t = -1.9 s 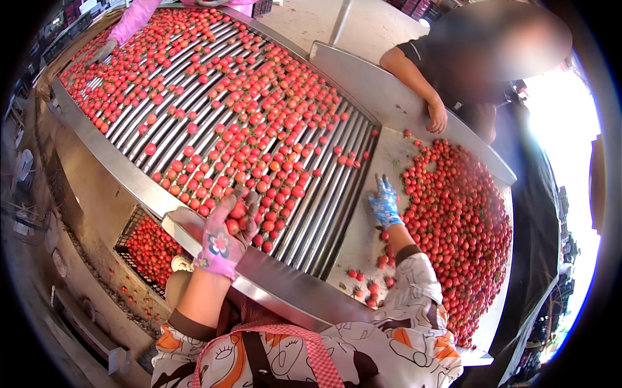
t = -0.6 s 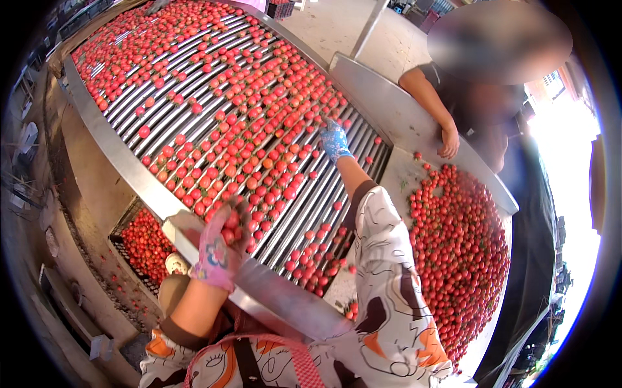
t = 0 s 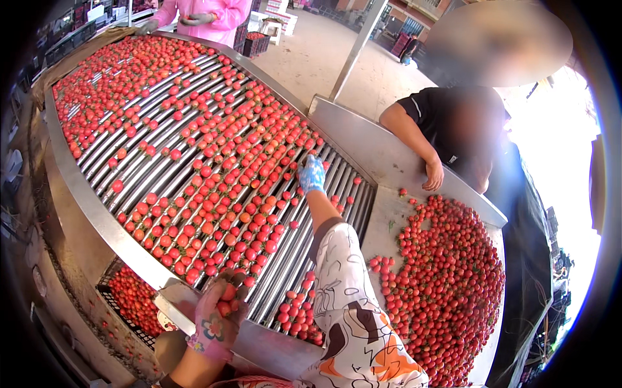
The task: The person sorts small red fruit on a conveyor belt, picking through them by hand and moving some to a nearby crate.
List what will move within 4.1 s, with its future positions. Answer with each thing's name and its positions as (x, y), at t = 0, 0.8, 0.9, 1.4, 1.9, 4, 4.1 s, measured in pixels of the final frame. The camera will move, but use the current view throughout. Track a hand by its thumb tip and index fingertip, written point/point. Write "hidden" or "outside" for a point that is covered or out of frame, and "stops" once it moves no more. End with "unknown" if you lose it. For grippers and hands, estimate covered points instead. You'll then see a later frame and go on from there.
handful of small red tomatoes: (227, 300) (235, 279) (236, 280) (235, 281) (237, 280) (276, 305) (275, 307)
left hand: (218, 282)/(227, 274) (220, 257)/(237, 260) (222, 258)/(241, 261) (222, 259)/(241, 259) (224, 257)/(244, 260) (254, 292)/(274, 282) (252, 296)/(272, 287)
right hand: (300, 167)/(308, 160) (307, 257)/(302, 243) (321, 274)/(317, 260) (314, 286)/(315, 276) (316, 272)/(313, 261) (293, 304)/(288, 293) (294, 308)/(289, 295)

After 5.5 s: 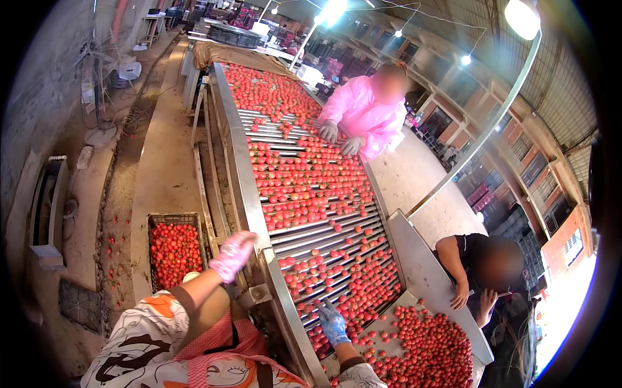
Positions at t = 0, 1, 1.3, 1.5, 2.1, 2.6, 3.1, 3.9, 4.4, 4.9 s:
left hand: (244, 242)/(250, 238) (312, 299)/(311, 290) (314, 302)/(312, 290) (317, 301)/(313, 291) (312, 305)/(311, 296) (311, 301)/(310, 294) (308, 302)/(309, 295) (306, 302)/(306, 296) (305, 304)/(305, 297) (309, 311)/(308, 306)
right hand: (319, 313)/(318, 306) (329, 355)/(335, 347) (313, 342)/(326, 323) (307, 341)/(316, 324) (341, 323)/(351, 309) (338, 333)/(352, 326) (305, 319)/(317, 303) (368, 312)/(376, 307) (353, 300)/(357, 295) (354, 302)/(359, 301)

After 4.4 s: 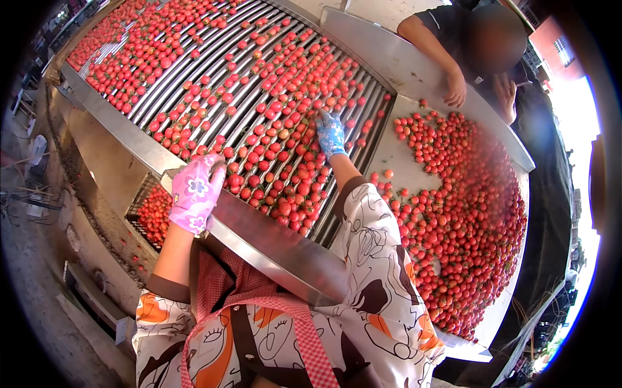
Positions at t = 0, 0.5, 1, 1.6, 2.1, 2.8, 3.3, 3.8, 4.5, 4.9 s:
handful of small red tomatoes: hidden hidden hidden hidden (244, 178) (228, 175) (234, 176) (243, 173) (270, 181) (166, 244)
left hand: (221, 169)/(219, 161) (234, 175)/(231, 169) (245, 185)/(243, 179) (253, 183)/(250, 173) (233, 155)/(248, 154) (215, 159)/(224, 152) (220, 159)/(228, 154) (234, 157)/(243, 152) (269, 159)/(283, 160) (155, 229)/(160, 232)
right hand: (317, 121)/(320, 112) (321, 123)/(327, 118) (309, 70)/(302, 63) (299, 83)/(305, 75) (248, 190)/(244, 165) (338, 164)/(346, 147) (303, 131)/(307, 113) (296, 133)/(292, 125) (347, 171)/(344, 155) (424, 238)/(438, 212)

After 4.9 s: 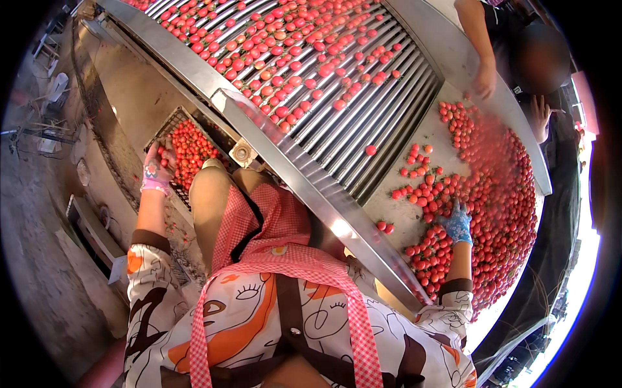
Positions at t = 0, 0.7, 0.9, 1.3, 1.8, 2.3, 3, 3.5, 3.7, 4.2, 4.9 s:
handful of small red tomatoes: hidden hidden hidden hidden (205, 140) (176, 180) (183, 164) hidden hidden hidden hidden
left hand: (156, 140)/(161, 143) (134, 157)/(142, 156) (132, 164)/(139, 162) (157, 158)/(161, 155) (183, 125)/(205, 117) (164, 165)/(168, 159) (167, 146)/(180, 138) (137, 135)/(144, 132) (193, 94)/(192, 82) (291, 103)/(295, 95) (294, 104)/(297, 94)
right hand: (436, 219)/(457, 196) (297, 114)/(290, 103) (282, 110)/(277, 100) (267, 103)/(265, 99) (212, 142)/(200, 115) (235, 45)/(234, 30) (215, 157)/(203, 131) (414, 238)/(427, 221) (391, 230)/(405, 212) (307, 138)/(302, 131) (323, 101)/(323, 97)

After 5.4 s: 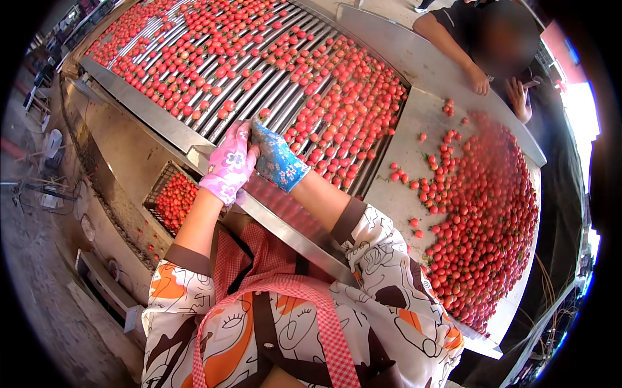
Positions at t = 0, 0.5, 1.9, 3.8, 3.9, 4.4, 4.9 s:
handful of small red tomatoes: hidden (251, 145) (265, 162) (195, 202) (179, 215) hidden hidden
left hand: (253, 147)/(249, 124) (261, 147)/(251, 143) (273, 163)/(266, 160) (179, 194)/(186, 186) (163, 207)/(170, 200) (146, 199)/(136, 209) (281, 159)/(279, 140)
right hand: (258, 118)/(239, 124) (314, 97)/(314, 94) (340, 88)/(345, 88) (336, 133)/(334, 121) (330, 135)/(330, 121) (263, 143)/(268, 120) (324, 167)/(326, 145)

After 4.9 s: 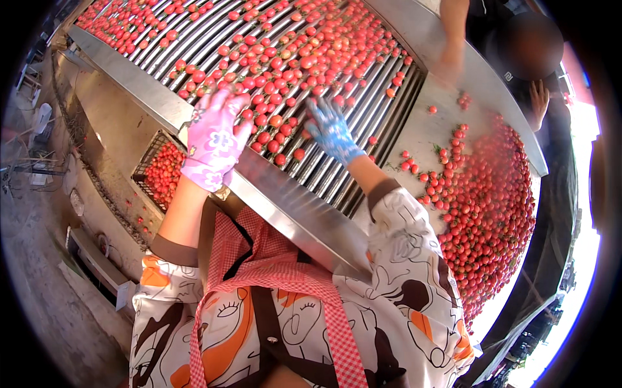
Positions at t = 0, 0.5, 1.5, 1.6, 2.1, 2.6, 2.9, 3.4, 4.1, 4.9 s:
handful of small red tomatoes: hidden hidden hidden hidden (262, 121) (277, 137) (288, 140) (289, 141) (274, 141) (282, 126)
left hand: (245, 119)/(243, 96) (252, 123)/(251, 97) (266, 124)/(260, 101) (264, 123)/(259, 102) (270, 126)/(267, 106) (281, 141)/(281, 118) (293, 146)/(291, 123) (294, 145)/(294, 122) (279, 140)/(278, 119) (281, 114)/(274, 104)
right hand: (306, 127)/(310, 101) (325, 95)/(334, 84) (263, 109)/(263, 114) (270, 87)/(265, 96) (326, 57)/(328, 46) (317, 27)/(314, 24) (324, 24)/(318, 17) (301, 35)/(311, 23) (312, 143)/(308, 129) (326, 87)/(326, 83)

